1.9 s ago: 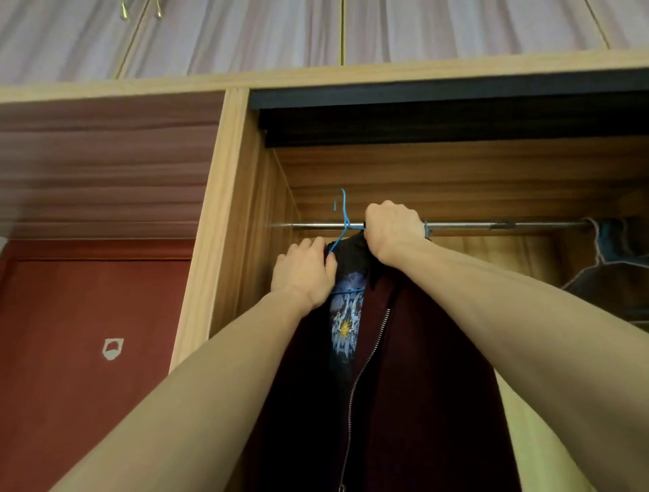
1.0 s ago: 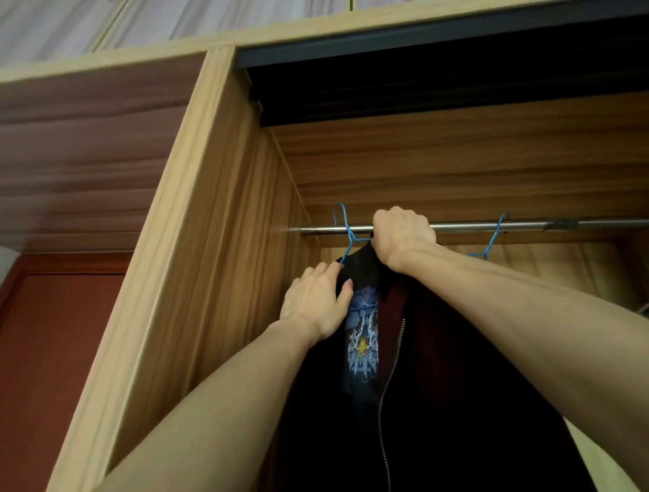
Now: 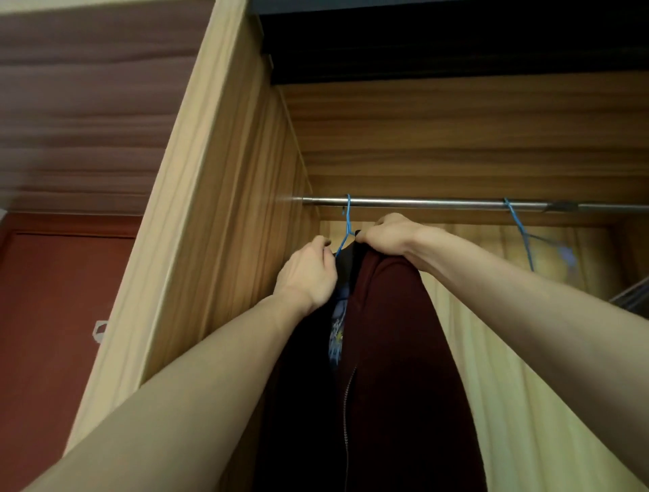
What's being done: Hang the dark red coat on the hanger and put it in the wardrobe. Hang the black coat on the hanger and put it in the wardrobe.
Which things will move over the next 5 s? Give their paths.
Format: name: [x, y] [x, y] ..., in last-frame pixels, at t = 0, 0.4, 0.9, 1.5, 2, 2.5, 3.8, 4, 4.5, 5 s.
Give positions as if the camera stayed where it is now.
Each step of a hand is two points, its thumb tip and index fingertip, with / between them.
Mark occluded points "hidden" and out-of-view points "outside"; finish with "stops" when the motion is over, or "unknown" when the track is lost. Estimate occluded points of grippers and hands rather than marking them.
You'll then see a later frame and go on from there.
dark red coat: [373, 370] [352, 387] [305, 461] [305, 461] [305, 461] hidden hidden hidden hidden hidden
blue wire hanger: [348, 237] [341, 215] [348, 218] [348, 218] hidden hidden hidden hidden hidden hidden
left hand: [326, 245]/[328, 244] [334, 217]/[339, 224] [377, 260]/[369, 231] unknown
right hand: [358, 238]/[368, 246] [370, 236]/[348, 241] [452, 280]/[452, 249] unknown

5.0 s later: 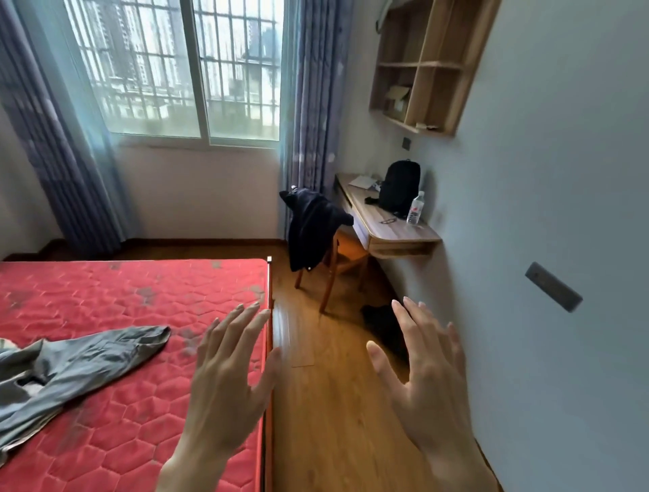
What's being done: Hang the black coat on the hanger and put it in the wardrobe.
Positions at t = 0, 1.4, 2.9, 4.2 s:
left hand: [277, 350]/[268, 311] [338, 202]/[329, 191] [293, 181]/[286, 175] [300, 149]/[299, 152]
right hand: [372, 342]/[392, 305] [370, 200]/[374, 189] [310, 182]/[313, 177] [300, 177]/[303, 181]

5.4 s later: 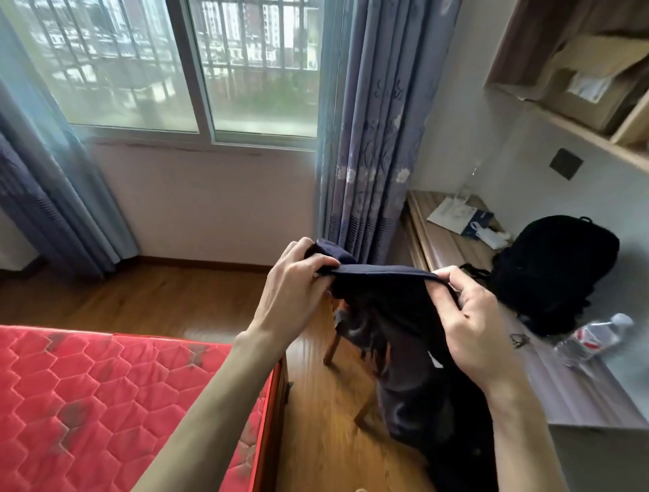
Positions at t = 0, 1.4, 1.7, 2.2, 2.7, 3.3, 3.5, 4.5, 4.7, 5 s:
left hand: [329, 273]/[335, 257] outside unknown
right hand: [428, 278]/[417, 288] outside unknown

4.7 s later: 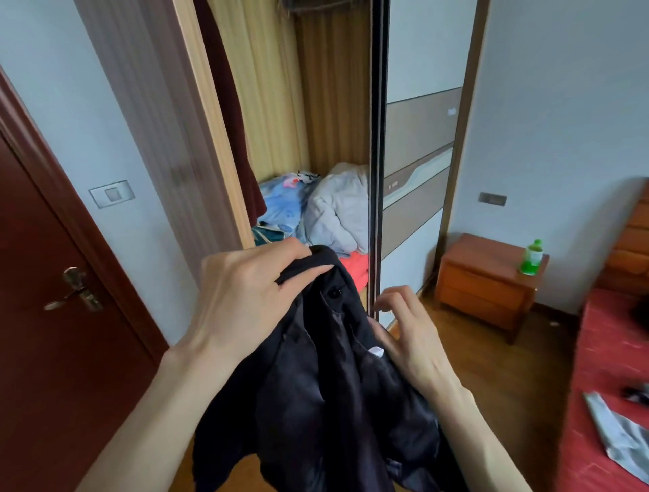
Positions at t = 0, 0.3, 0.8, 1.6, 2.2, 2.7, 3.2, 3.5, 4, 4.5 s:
black coat: [324, 385] [319, 335] [306, 269] [331, 206] [341, 158] [312, 108] [298, 72] [280, 60] [255, 51] [256, 52]
left hand: [317, 258]/[299, 259] [330, 223]/[314, 230] [287, 192]/[270, 200] [303, 172]/[291, 176] [303, 119]/[298, 139] [285, 67]/[290, 86] outside/[260, 21] outside outside outside
right hand: [368, 315]/[375, 314] [355, 312]/[361, 320] [367, 227]/[367, 225] [380, 155]/[378, 152] [363, 135]/[369, 149] [332, 105]/[334, 109] [309, 41]/[313, 50] [290, 23]/[296, 29] outside outside

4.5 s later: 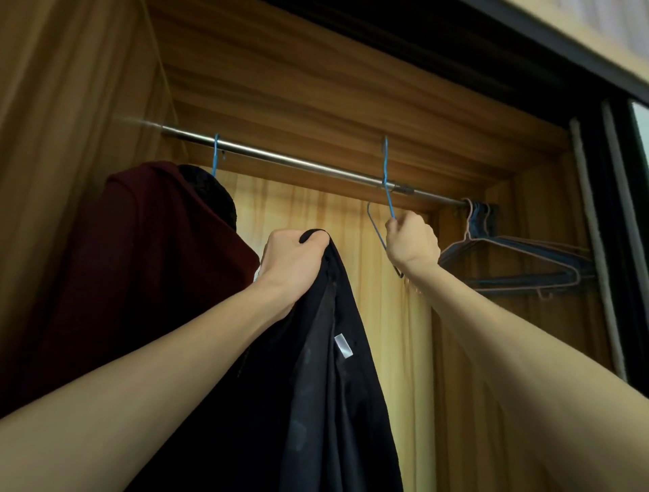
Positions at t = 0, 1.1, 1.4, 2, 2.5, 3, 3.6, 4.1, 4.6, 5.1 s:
black coat: [299, 380] outside hidden hidden hidden hidden hidden hidden hidden hidden
blue wire hanger: [388, 218] outside outside hidden hidden hidden hidden hidden hidden hidden
left hand: [321, 241]/[306, 253] [430, 349]/[436, 394] outside unknown
right hand: [393, 218]/[391, 228] [608, 416]/[587, 464] unknown

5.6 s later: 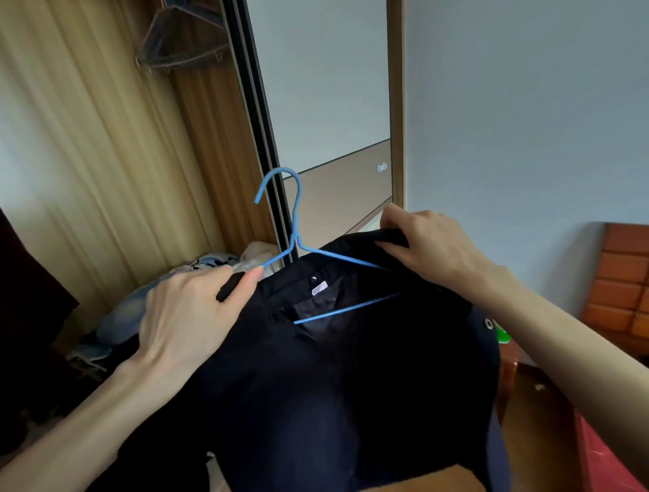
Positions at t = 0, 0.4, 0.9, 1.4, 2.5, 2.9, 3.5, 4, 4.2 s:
black coat: [330, 375] [332, 380] [352, 385] [368, 381] [370, 363] [367, 354] [367, 339] [324, 262] [284, 222]
blue wire hanger: [304, 276] [347, 267] [348, 269] [375, 260] [383, 258] [359, 248] [351, 241] [291, 173] [246, 123]
left hand: [251, 270]/[206, 304] [302, 258]/[249, 293] [300, 258]/[269, 280] [259, 244]/[266, 265] [300, 242]/[299, 239] [307, 236]/[280, 261] [312, 230]/[299, 243] [244, 168]/[223, 194] [200, 116]/[178, 146]
right hand: [377, 238]/[391, 229] [373, 237]/[386, 228] [382, 256]/[377, 262] [416, 246]/[409, 253] [426, 255]/[418, 259] [422, 257]/[440, 261] [399, 233]/[388, 224] [351, 154]/[334, 159] [303, 102]/[297, 114]

